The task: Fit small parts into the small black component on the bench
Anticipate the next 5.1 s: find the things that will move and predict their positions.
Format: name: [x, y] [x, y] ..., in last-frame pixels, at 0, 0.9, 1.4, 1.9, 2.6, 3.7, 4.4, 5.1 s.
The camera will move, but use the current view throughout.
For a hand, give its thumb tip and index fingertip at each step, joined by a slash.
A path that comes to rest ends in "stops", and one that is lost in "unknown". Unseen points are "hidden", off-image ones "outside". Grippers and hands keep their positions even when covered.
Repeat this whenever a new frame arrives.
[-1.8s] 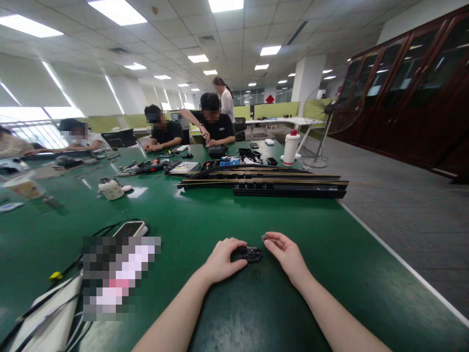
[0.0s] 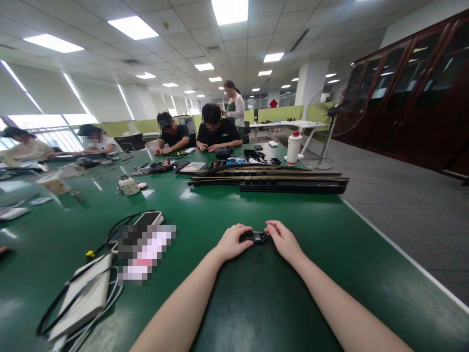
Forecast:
small grey metallic part: [258, 234] [258, 234] [258, 234] [258, 234] [257, 237] [256, 238] [257, 237] [267, 228]
right hand: [269, 226]/[265, 225] [280, 219]/[276, 221] [273, 221]/[270, 223] [272, 223]/[269, 225] [262, 241]/[261, 229] [260, 242]/[256, 237] [260, 243]/[258, 237] [267, 229]/[267, 224]

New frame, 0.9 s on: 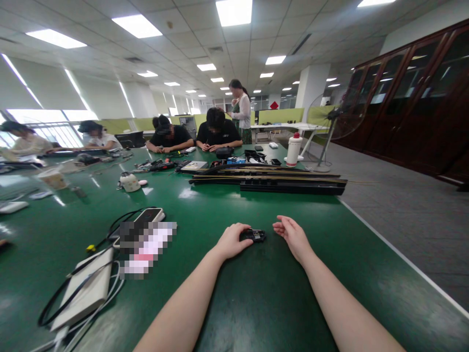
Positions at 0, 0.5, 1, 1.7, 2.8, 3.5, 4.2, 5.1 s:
small grey metallic part: [257, 233] [257, 233] [257, 233] [258, 234] [257, 235] [257, 235] [268, 225] [279, 218]
right hand: [282, 217]/[277, 218] [275, 218]/[271, 220] [273, 220]/[270, 223] [263, 238]/[263, 226] [261, 238]/[257, 234] [262, 239]/[259, 234] [269, 225]/[268, 222] [282, 218]/[280, 215]

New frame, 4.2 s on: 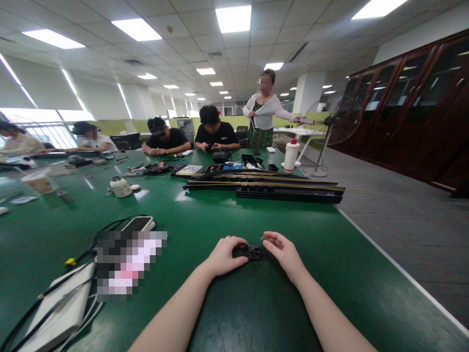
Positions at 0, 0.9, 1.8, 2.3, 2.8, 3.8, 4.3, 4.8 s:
small grey metallic part: [262, 239] [274, 231] [273, 232] [273, 233] [273, 233] [267, 234] [260, 238] [251, 246]
right hand: [263, 241]/[263, 235] [277, 233]/[275, 228] [276, 233]/[275, 229] [275, 234]/[275, 229] [274, 233]/[274, 229] [269, 237]/[269, 231] [260, 241]/[261, 235] [254, 254]/[250, 247]

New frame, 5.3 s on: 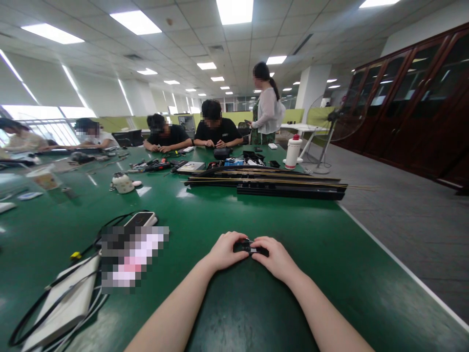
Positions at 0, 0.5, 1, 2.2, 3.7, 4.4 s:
small grey metallic part: [251, 243] [253, 242] [253, 243] [253, 244] [252, 242] [261, 237]
right hand: [255, 256]/[250, 248] [257, 251]/[254, 240] [259, 253]/[256, 240] [259, 250]/[255, 242] [255, 254]/[253, 249] [259, 243]/[261, 237]

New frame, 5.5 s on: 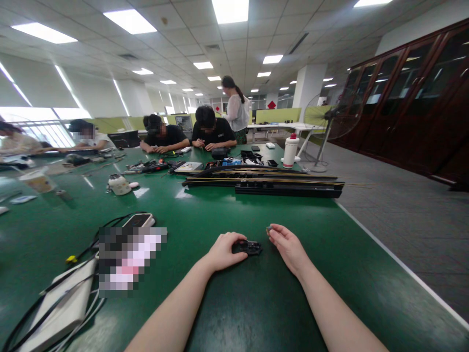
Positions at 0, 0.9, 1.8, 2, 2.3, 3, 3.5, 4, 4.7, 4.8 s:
small grey metallic part: [269, 230] [272, 229] [271, 229] [272, 229] [272, 228] [263, 232] [249, 244] stops
right hand: [270, 231]/[271, 226] [274, 228]/[274, 225] [274, 228]/[273, 225] [275, 227]/[273, 224] [275, 227]/[272, 224] [266, 232]/[264, 227] [252, 250]/[250, 244] [251, 254]/[248, 248] [257, 254]/[252, 240] [257, 253]/[253, 239]

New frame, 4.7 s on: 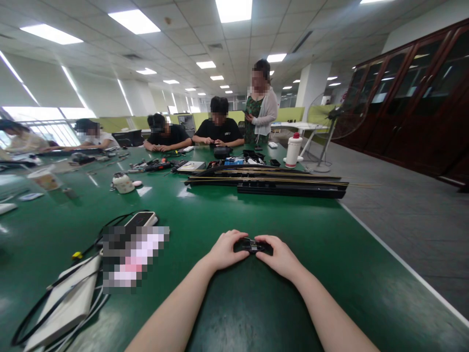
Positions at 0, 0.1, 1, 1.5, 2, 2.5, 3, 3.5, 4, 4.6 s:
small grey metallic part: [253, 242] [253, 242] [252, 242] [253, 242] [253, 242] [253, 243] [253, 243] [252, 243] [252, 243] [261, 235]
right hand: [259, 254]/[254, 240] [259, 253]/[255, 239] [258, 251]/[256, 239] [259, 250]/[256, 240] [259, 250]/[256, 240] [259, 250]/[257, 241] [258, 249]/[256, 242] [256, 256]/[251, 245] [256, 253]/[252, 247] [261, 240]/[261, 234]

